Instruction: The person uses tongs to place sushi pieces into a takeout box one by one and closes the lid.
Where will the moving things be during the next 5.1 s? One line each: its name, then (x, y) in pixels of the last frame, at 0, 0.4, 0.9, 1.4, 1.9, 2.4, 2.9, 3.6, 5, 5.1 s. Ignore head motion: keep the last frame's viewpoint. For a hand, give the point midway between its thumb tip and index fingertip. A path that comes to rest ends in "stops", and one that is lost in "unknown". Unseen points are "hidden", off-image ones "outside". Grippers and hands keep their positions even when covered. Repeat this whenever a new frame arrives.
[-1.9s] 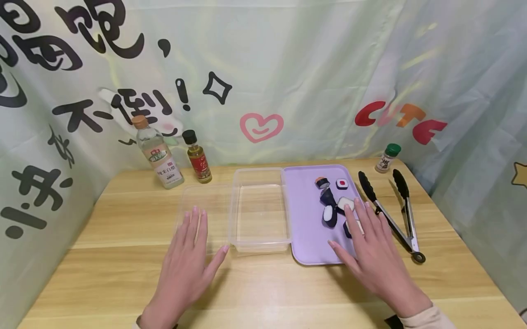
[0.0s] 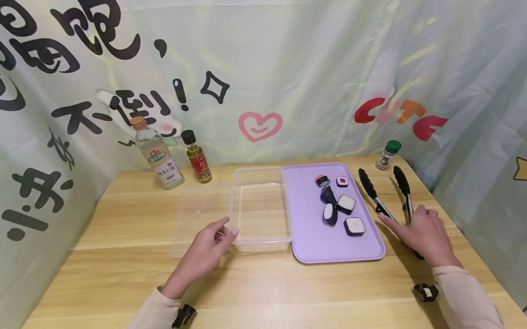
black-tipped metal tongs: (394, 207) (393, 207) (393, 206) (397, 205) (396, 210) (389, 219) (387, 220) (389, 220) (384, 200) (381, 197)
square white-topped sushi piece: (346, 205) (346, 205) (346, 205) (346, 205) (346, 205) (346, 205) (346, 205) (346, 205) (344, 187) (341, 184)
right hand: (406, 220) (400, 220) (400, 217) (406, 211) (410, 215) (407, 224) (403, 225) (404, 224) (405, 206) (401, 202)

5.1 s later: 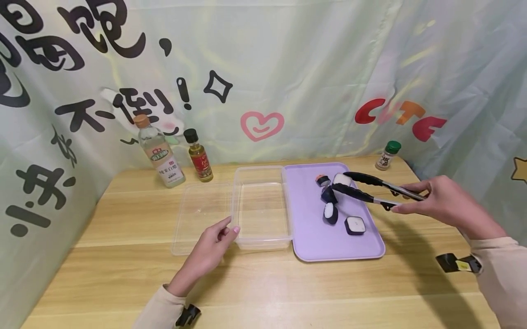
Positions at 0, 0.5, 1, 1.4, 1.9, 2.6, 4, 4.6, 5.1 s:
black-tipped metal tongs: (383, 194) (355, 178) (318, 174) (293, 181) (278, 190) (278, 193) (348, 196) (362, 200) (364, 201)
square white-topped sushi piece: (342, 183) (313, 171) (278, 173) (259, 185) (250, 197) (249, 205) stops
right hand: (401, 201) (372, 183) (333, 179) (309, 184) (296, 196) (297, 199) (363, 201) (377, 205) (379, 206)

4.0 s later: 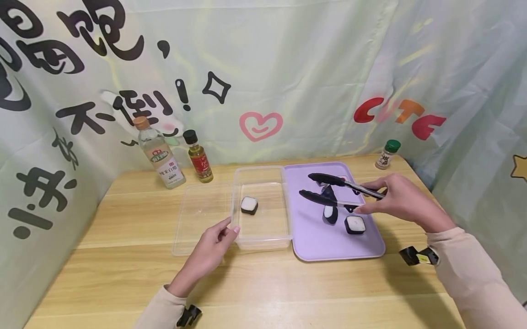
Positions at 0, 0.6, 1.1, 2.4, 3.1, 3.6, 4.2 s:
black-tipped metal tongs: (347, 196) (361, 199) (363, 200) (363, 202) (364, 195) (355, 185) (330, 177)
dark seaweed sushi roll: (328, 193) (328, 193) (328, 193) (327, 194) (324, 184) (316, 176) (294, 170)
right hand: (362, 200) (376, 204) (378, 205) (377, 208) (377, 200) (368, 190) (346, 181)

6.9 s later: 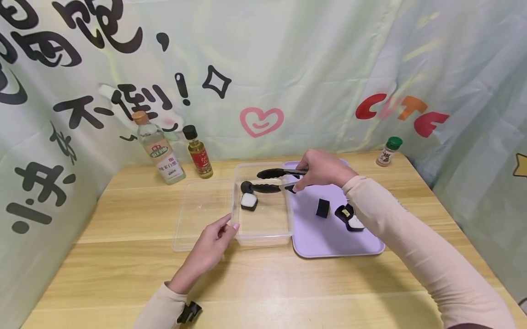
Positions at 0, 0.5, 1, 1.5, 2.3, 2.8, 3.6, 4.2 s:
black-tipped metal tongs: (287, 180) (299, 172) (327, 166) (344, 172) (350, 180) stops
right hand: (302, 188) (313, 174) (339, 169) (358, 177) (362, 184) stops

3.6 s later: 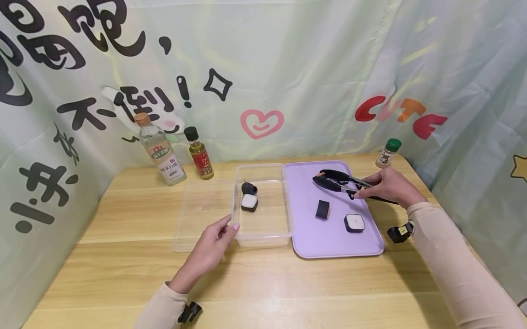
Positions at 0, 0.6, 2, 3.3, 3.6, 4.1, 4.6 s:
black-tipped metal tongs: (350, 185) (348, 184) (316, 184) (278, 206) stops
small orange-topped sushi roll: (322, 177) (320, 176) (282, 179) (249, 211) (248, 217) (249, 219) (253, 222)
right hand: (362, 189) (361, 188) (334, 189) (296, 207) (291, 212) stops

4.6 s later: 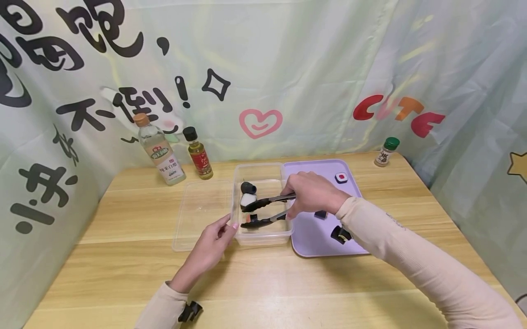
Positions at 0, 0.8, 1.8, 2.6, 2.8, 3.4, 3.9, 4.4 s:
black-tipped metal tongs: (274, 207) (292, 192) (344, 197) (357, 211) (357, 212) (358, 213) (356, 208) (353, 196)
oval seaweed-wrapped sushi piece: (320, 214) (320, 214) (320, 214) (320, 214) (320, 214) (322, 208) (321, 203) (318, 192)
right hand: (289, 210) (309, 195) (360, 202) (371, 216) (370, 218) (371, 220) (370, 214) (369, 201)

